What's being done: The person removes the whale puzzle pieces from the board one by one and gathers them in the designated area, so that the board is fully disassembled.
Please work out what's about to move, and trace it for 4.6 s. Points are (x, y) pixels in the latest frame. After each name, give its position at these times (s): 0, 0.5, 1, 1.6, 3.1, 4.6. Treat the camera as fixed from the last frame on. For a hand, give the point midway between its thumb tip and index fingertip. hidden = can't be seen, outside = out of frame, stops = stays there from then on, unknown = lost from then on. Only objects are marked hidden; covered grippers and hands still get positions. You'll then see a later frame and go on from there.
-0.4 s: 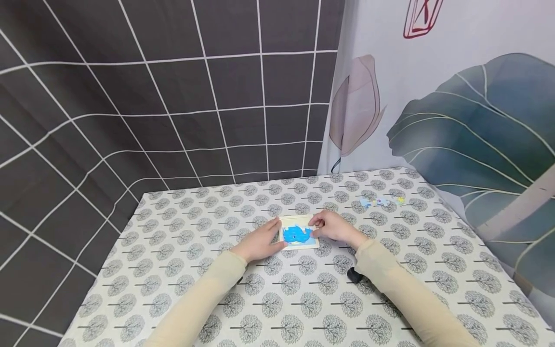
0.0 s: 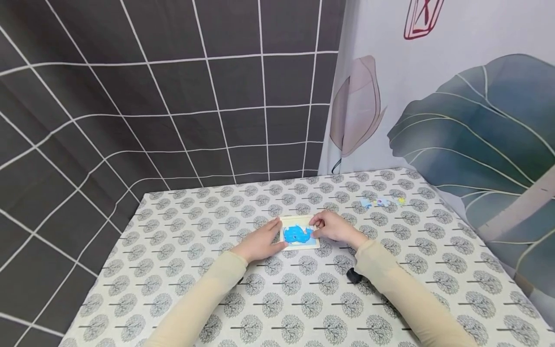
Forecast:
blue whale tail puzzle piece: (310, 231) (310, 232) (310, 232) (310, 231) (309, 230) (325, 228)
right hand: (314, 232) (314, 232) (314, 232) (314, 231) (315, 231) (333, 225)

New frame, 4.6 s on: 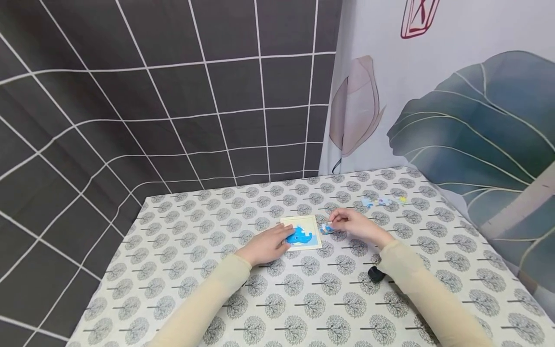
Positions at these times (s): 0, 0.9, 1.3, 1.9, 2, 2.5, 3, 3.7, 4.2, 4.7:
blue whale tail puzzle piece: (326, 228) (378, 211) (399, 209) (405, 210) stops
right hand: (335, 226) (388, 206) (406, 203) (414, 206) (414, 206) (415, 208) (416, 208) (416, 208) (400, 200) (361, 201)

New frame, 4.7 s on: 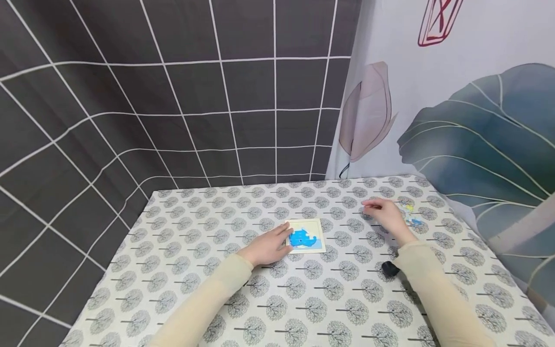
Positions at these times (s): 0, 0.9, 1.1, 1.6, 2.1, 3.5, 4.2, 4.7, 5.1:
right hand: (368, 207) (321, 223) (316, 227) (312, 233) (311, 236) (313, 237) (310, 234) (310, 232) (318, 227)

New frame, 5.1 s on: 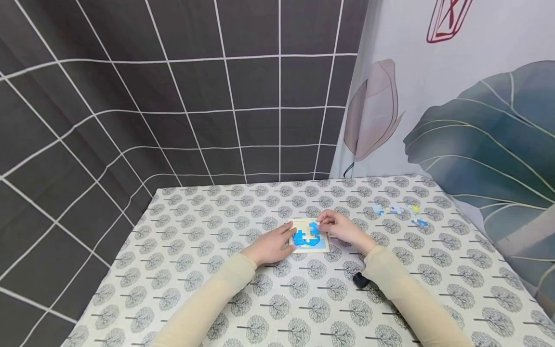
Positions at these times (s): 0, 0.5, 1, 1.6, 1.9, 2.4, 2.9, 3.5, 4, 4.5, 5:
blue whale body puzzle piece: (314, 228) (338, 220) (364, 216) (387, 215) (396, 217) (403, 219) stops
right hand: (321, 226) (346, 217) (370, 212) (395, 211) (404, 212) (411, 215) (411, 213) (409, 217) (409, 218) (409, 220) (405, 210)

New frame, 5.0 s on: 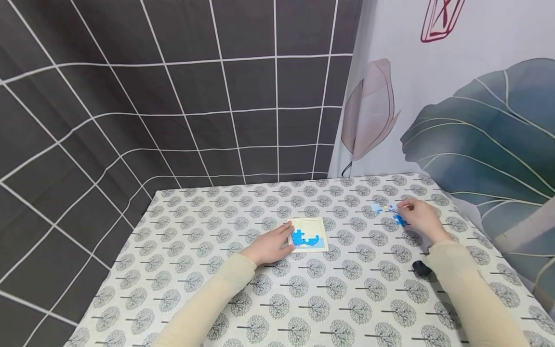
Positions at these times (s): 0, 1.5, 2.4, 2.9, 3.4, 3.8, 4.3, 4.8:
right hand: (403, 208) (327, 222) (309, 234) (305, 235) stops

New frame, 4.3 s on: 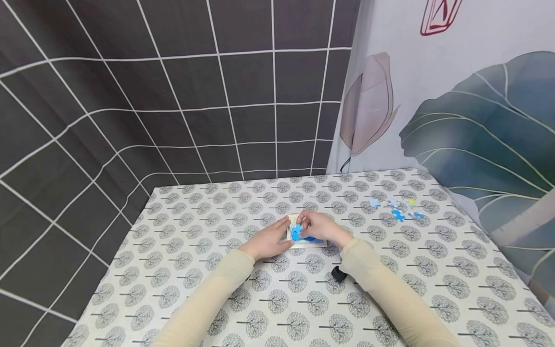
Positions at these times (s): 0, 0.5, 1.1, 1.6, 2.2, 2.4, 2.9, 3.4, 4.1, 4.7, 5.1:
blue whale head puzzle piece: (297, 230) (297, 230) (296, 230) (296, 230) (296, 231) (297, 230) (309, 218) (338, 208) (369, 208) (379, 213) (380, 213)
right hand: (302, 232) (303, 231) (303, 229) (303, 229) (304, 231) (303, 229) (316, 216) (346, 205) (377, 205) (389, 212) (389, 213)

